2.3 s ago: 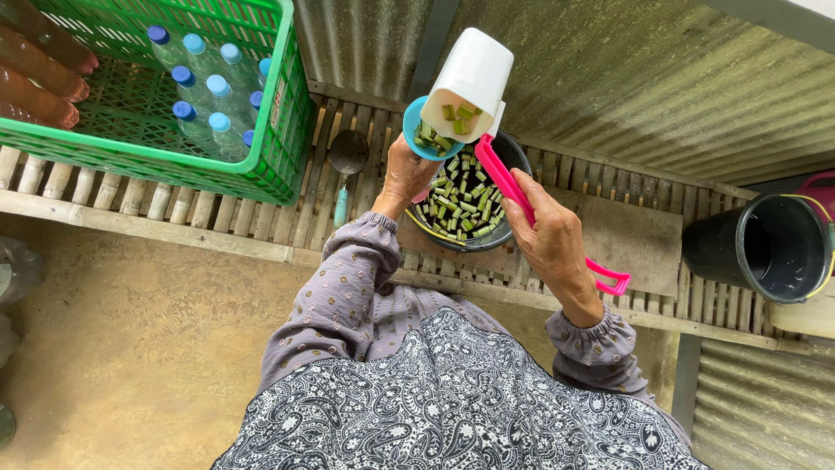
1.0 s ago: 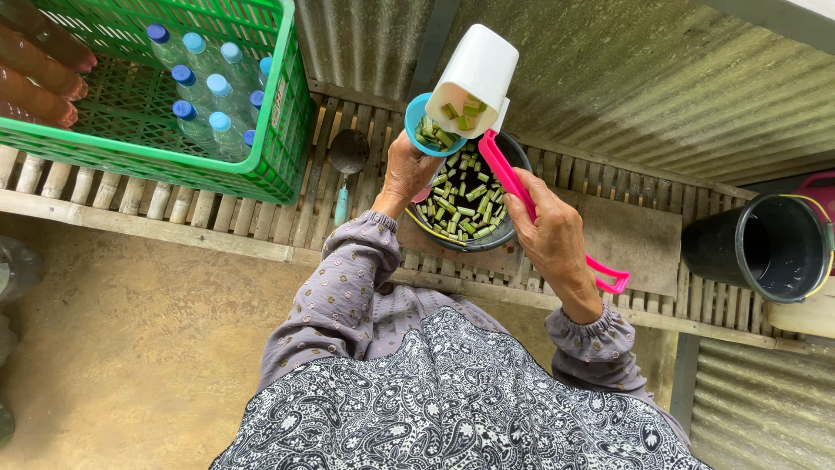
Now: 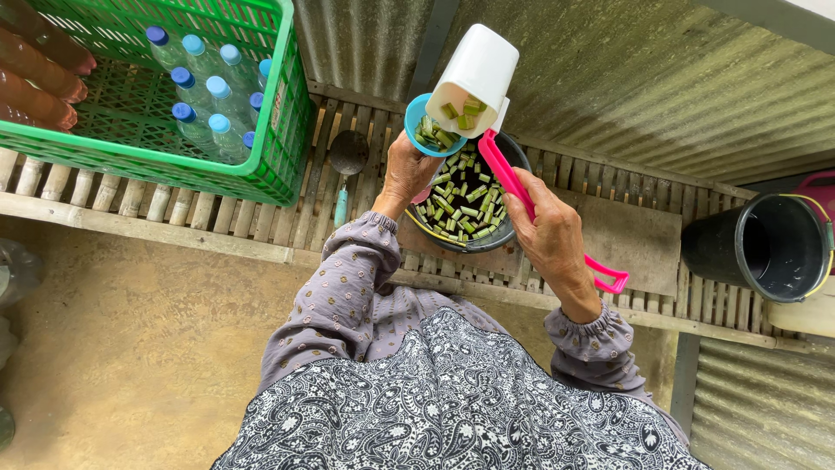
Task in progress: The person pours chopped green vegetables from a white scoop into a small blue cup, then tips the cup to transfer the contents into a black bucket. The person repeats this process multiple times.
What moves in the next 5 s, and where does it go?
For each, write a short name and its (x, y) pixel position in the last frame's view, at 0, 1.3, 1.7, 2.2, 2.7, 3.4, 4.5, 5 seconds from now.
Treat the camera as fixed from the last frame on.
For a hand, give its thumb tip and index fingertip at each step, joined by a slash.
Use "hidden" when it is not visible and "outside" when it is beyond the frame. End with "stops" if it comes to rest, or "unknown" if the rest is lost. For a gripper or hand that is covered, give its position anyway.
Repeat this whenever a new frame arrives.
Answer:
white scoop with pink handle: (472, 86) (476, 83) (475, 83) (473, 86) (510, 95) (477, 171) (467, 92) (470, 91)
right hand: (507, 197)/(515, 171) (507, 195)/(516, 169) (507, 196)/(516, 170) (506, 198)/(515, 172) (532, 191)/(530, 174) (490, 209)/(491, 210) (504, 199)/(511, 169) (507, 201)/(512, 174)

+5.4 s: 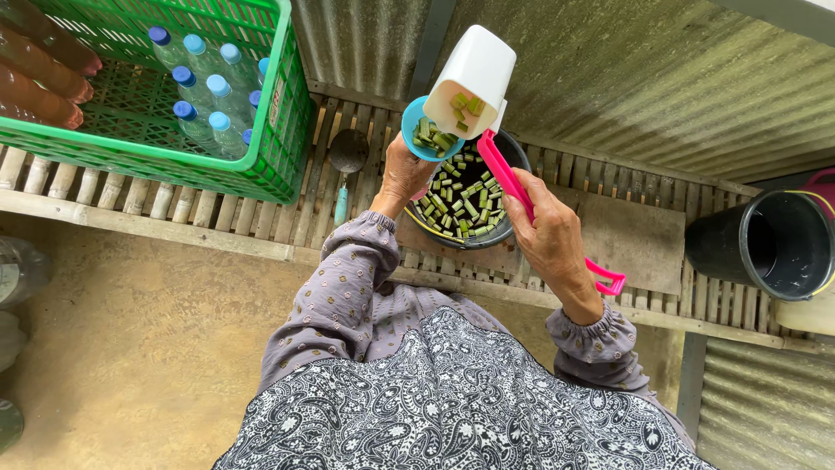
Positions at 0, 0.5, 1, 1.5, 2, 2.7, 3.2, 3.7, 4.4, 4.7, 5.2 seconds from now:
white scoop with pink handle: (470, 87) (471, 89) (471, 88) (471, 88) (473, 87) (473, 86) (474, 86) (478, 83) (479, 165) (474, 182) (517, 130)
right hand: (507, 197)/(512, 171) (507, 202)/(513, 175) (509, 201)/(515, 173) (507, 201)/(513, 172) (507, 199)/(513, 171) (508, 200)/(516, 172) (507, 202)/(516, 174) (511, 202)/(522, 174) (497, 210)/(501, 210) (489, 214)/(491, 211) (556, 215)/(549, 198)

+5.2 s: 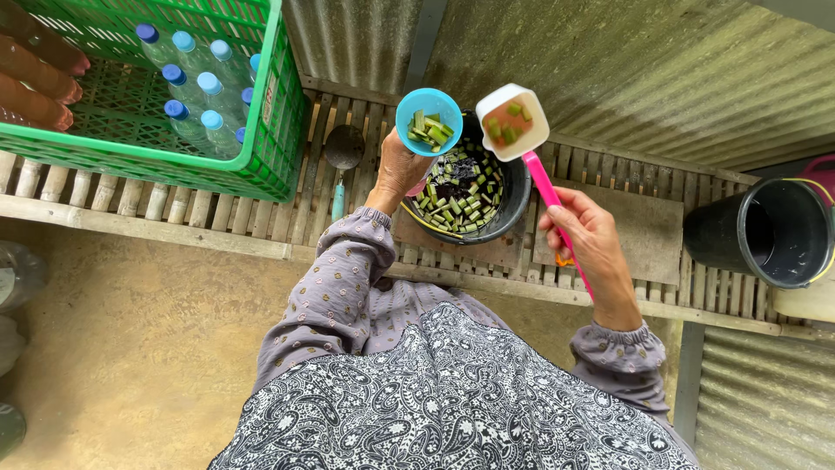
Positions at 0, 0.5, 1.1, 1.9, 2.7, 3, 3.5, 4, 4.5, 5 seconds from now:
white scoop with pink handle: (511, 123) (469, 87) stops
right hand: (552, 208)/(545, 192) (515, 193)/(515, 166) (510, 191)/(514, 160) (504, 192)/(509, 162) stops

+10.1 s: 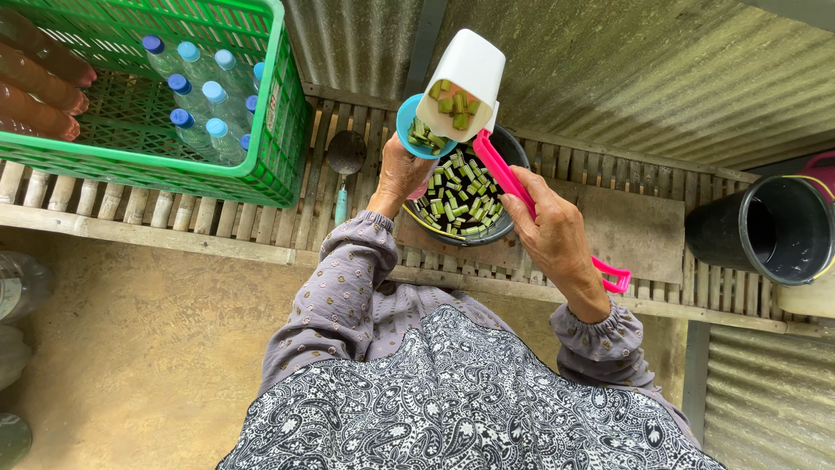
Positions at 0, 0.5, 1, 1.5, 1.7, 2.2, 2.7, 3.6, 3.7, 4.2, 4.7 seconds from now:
white scoop with pink handle: (462, 90) (457, 89) (451, 88) (454, 86) (452, 86) (456, 87) (454, 88) (456, 87) (456, 87) (456, 89) (514, 106)
right hand: (505, 199)/(511, 171) (503, 198)/(508, 168) (499, 199)/(505, 169) (499, 195)/(505, 166) (497, 194)/(503, 165) (500, 197)/(508, 168) (501, 197)/(506, 168) (501, 198)/(507, 168) (502, 197)/(508, 167) (501, 200)/(508, 169) (536, 201)/(538, 181)

